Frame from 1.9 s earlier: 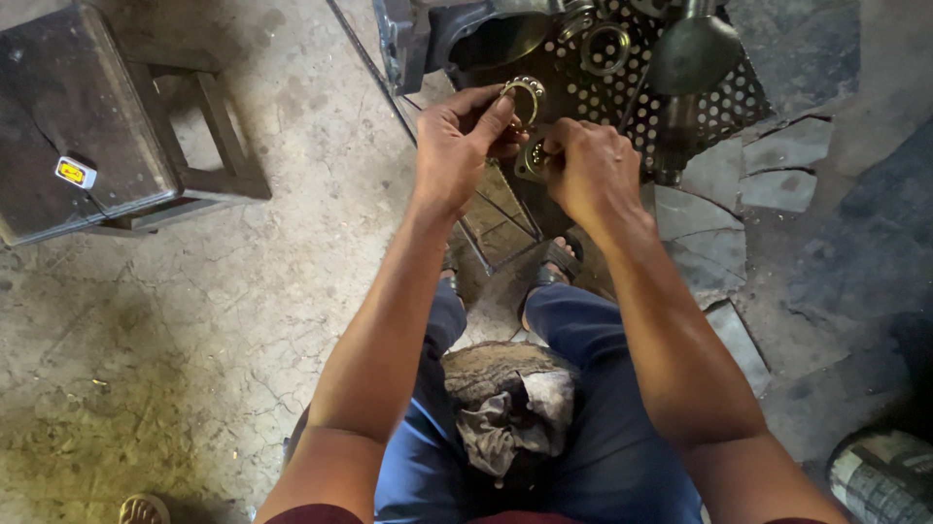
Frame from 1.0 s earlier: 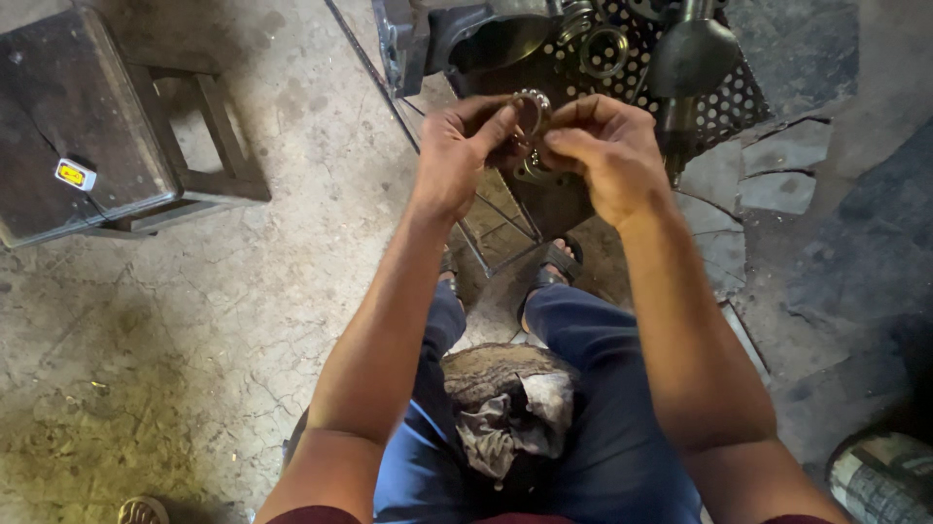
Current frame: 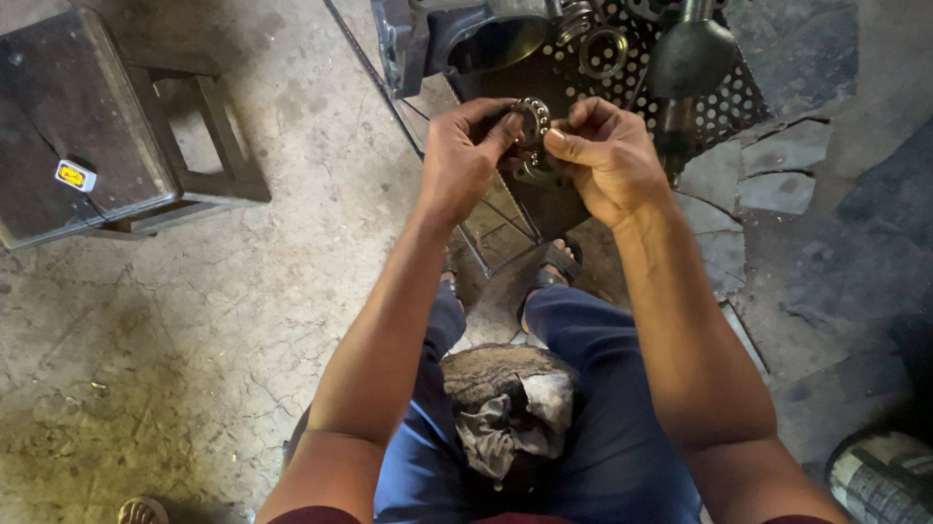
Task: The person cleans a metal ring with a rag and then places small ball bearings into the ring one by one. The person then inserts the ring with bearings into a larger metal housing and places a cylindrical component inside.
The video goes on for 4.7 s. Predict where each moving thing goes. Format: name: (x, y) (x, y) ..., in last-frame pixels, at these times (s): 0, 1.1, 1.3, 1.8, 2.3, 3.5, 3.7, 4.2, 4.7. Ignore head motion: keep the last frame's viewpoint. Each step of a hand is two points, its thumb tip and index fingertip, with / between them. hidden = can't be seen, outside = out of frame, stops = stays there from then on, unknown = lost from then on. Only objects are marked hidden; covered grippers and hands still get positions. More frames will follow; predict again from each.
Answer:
left hand: (519, 118)/(526, 106) (523, 125)/(526, 99) (530, 129)/(534, 105) (508, 107)/(509, 86) (511, 111)/(510, 91) (509, 116)/(517, 97) stops
right hand: (554, 134)/(573, 121) (556, 128)/(563, 111) (557, 124)/(564, 117) (546, 163)/(538, 150) (547, 180)/(543, 168) (555, 126)/(549, 115) stops

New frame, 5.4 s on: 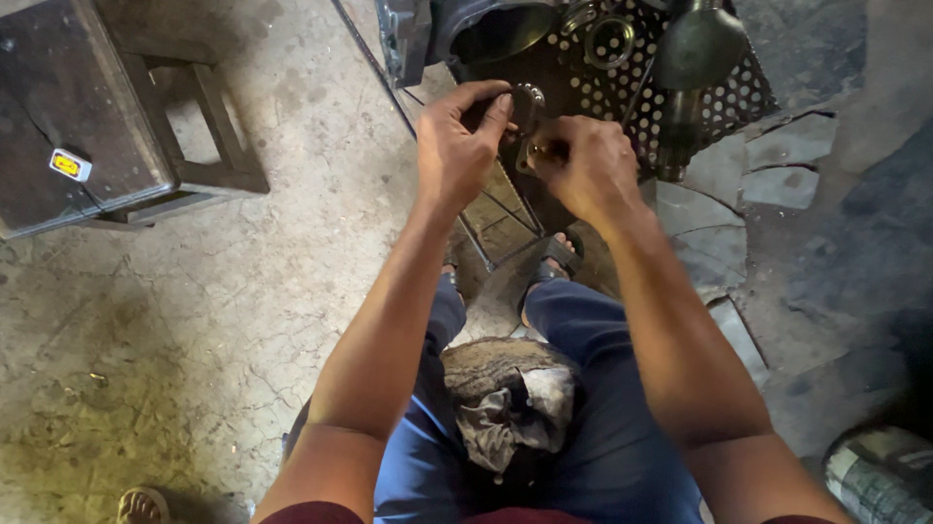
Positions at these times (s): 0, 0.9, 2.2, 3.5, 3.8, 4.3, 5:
right hand: (536, 162)/(537, 140) (540, 174)/(544, 152) (542, 173)/(539, 150) (551, 121)/(548, 103) (548, 123)/(561, 109) (544, 142)/(545, 126) (543, 149)/(541, 136)

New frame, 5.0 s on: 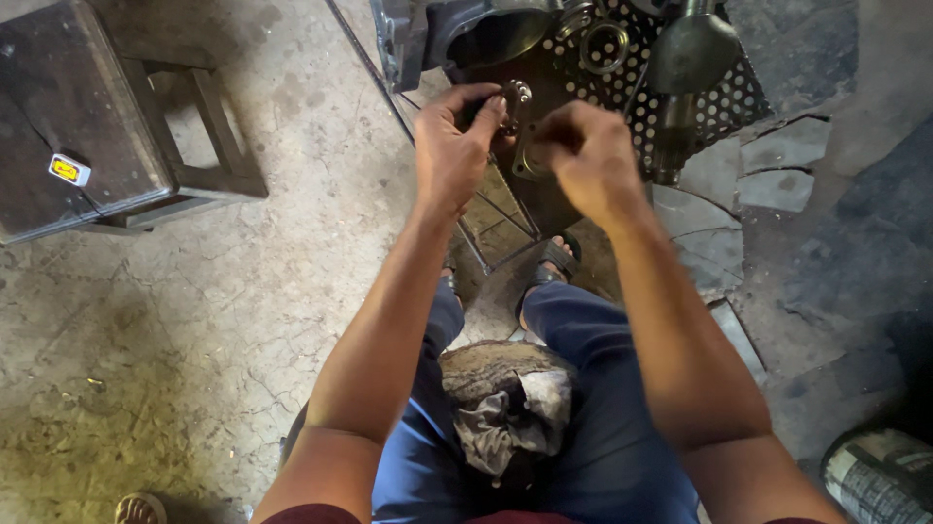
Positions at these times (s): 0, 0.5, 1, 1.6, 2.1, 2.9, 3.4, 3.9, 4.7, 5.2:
ball bearing cage ring: (515, 106) (525, 115) (523, 116) (529, 112) (548, 134) (539, 153) stops
large grey cast metal housing: (453, 29) (453, 29) (453, 29) (453, 29) (453, 29) (462, 33) (468, 35) (468, 28) (466, 8) outside
left hand: (501, 100)/(505, 91) (509, 106)/(510, 94) (509, 104)/(507, 91) (511, 105)/(509, 90) (511, 110)/(515, 97) (418, 63)/(383, 40) (431, 50)/(390, 24) (419, 18)/(393, 24) unknown
right hand: (541, 152)/(539, 139) (554, 118)/(554, 108) (548, 127)/(550, 103) (555, 117)/(557, 106) (565, 133)/(562, 112) (541, 149)/(547, 136) (526, 155)/(531, 144) (505, 155)/(507, 133) (448, 119)/(446, 67) (406, 109)/(422, 46)

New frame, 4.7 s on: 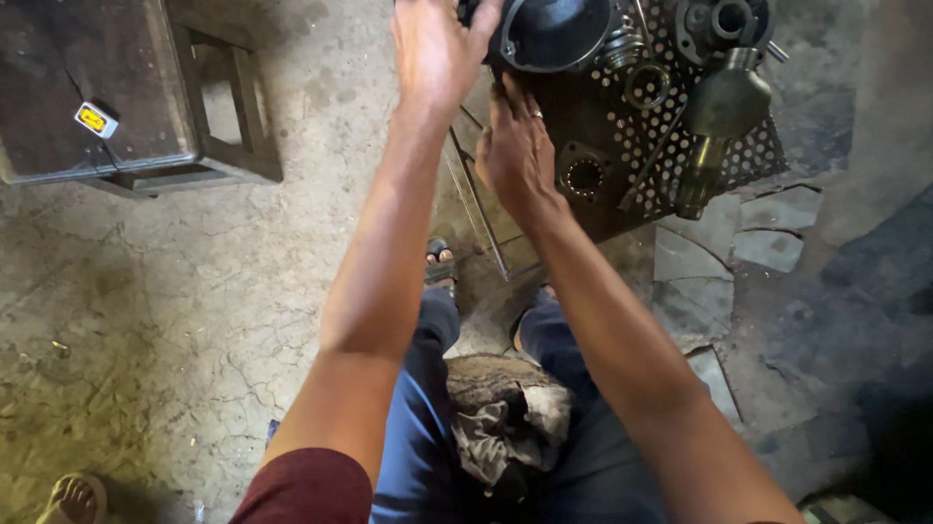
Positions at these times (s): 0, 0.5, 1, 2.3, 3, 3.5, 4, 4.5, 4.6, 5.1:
ball bearing cage ring: (583, 176) (583, 176) (583, 176) (583, 176) (583, 176) (590, 171) (596, 141) stops
large grey cast metal housing: (541, 30) (541, 17) (541, 13) (553, 12) (545, 33) stops
right hand: (494, 129)/(502, 82) (457, 113)/(483, 59) (471, 98)/(484, 55) (496, 109)/(493, 97) (647, 132)/(646, 135) (682, 106)/(675, 109) (652, 119)/(649, 105) (627, 138)/(620, 128) (627, 139)/(617, 131) (620, 144)/(608, 133)

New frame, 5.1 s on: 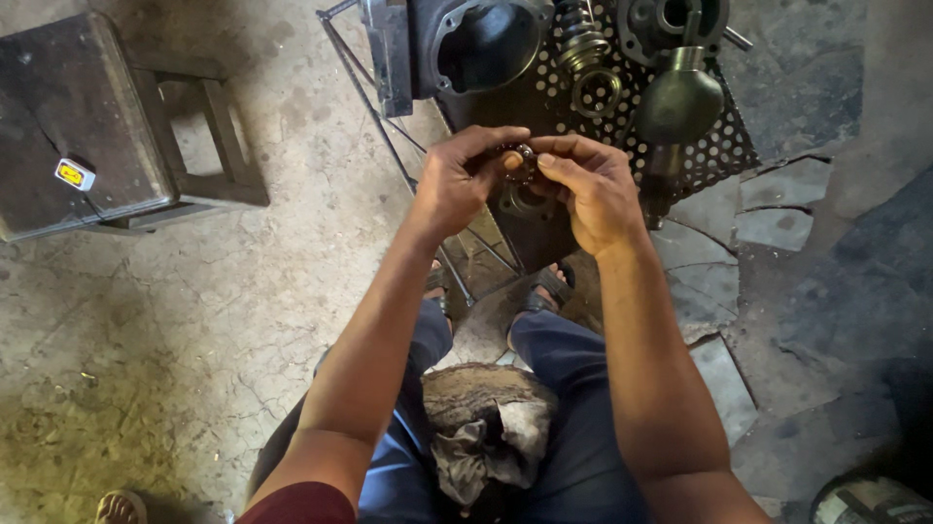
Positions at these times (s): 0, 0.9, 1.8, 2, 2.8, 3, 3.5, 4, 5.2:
ball bearing cage ring: (520, 160) (514, 154) (516, 153) (520, 154) (525, 148) (528, 146) (528, 148) (534, 140) (535, 158)
left hand: (517, 158)/(523, 132) (518, 157)/(521, 129) (511, 153)/(513, 128) (513, 151)/(513, 130) (496, 144)/(508, 129) (502, 148)/(513, 140) (508, 147)/(516, 162) (521, 170)/(523, 157) (517, 158)/(525, 142)
right hand: (546, 156)/(534, 145) (541, 160)/(532, 150) (539, 153)/(532, 153) (545, 147)/(534, 155) (551, 151)/(540, 132) (555, 149)/(545, 130) (552, 151)/(544, 130) (560, 144)/(552, 127) (556, 143)/(545, 155)

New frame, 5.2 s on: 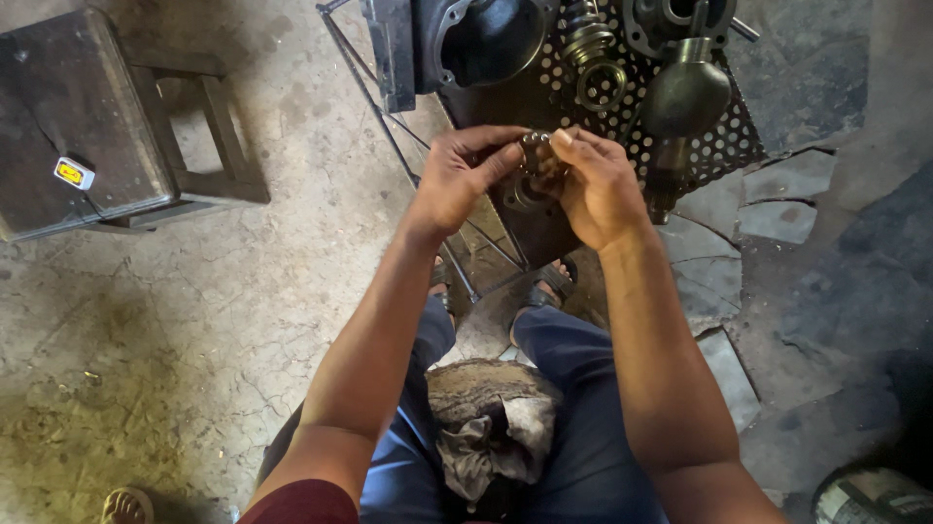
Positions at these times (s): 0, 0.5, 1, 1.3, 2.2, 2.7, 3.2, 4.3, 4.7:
ball bearing cage ring: (538, 151) (537, 159) (526, 148) (526, 143) (516, 198) (488, 202) stops
large grey cast metal housing: (458, 39) (458, 39) (458, 39) (458, 39) (458, 39) (444, 23) (440, 24) (431, 51) (442, 48)
left hand: (519, 152)/(528, 136) (533, 164)/(540, 140) (514, 143)/(517, 128) (510, 138)/(515, 125) (377, 91)/(360, 67) (409, 86)/(367, 34) (401, 103)/(349, 49) (424, 136)/(327, 21) (402, 134)/(338, 23)
right hand: (559, 136)/(547, 148) (555, 132)/(546, 149) (552, 141)/(542, 145) (538, 158)/(534, 152) (535, 171)/(546, 156) (521, 90)/(561, 30) (518, 16)/outside (571, 28)/outside (591, 10)/outside

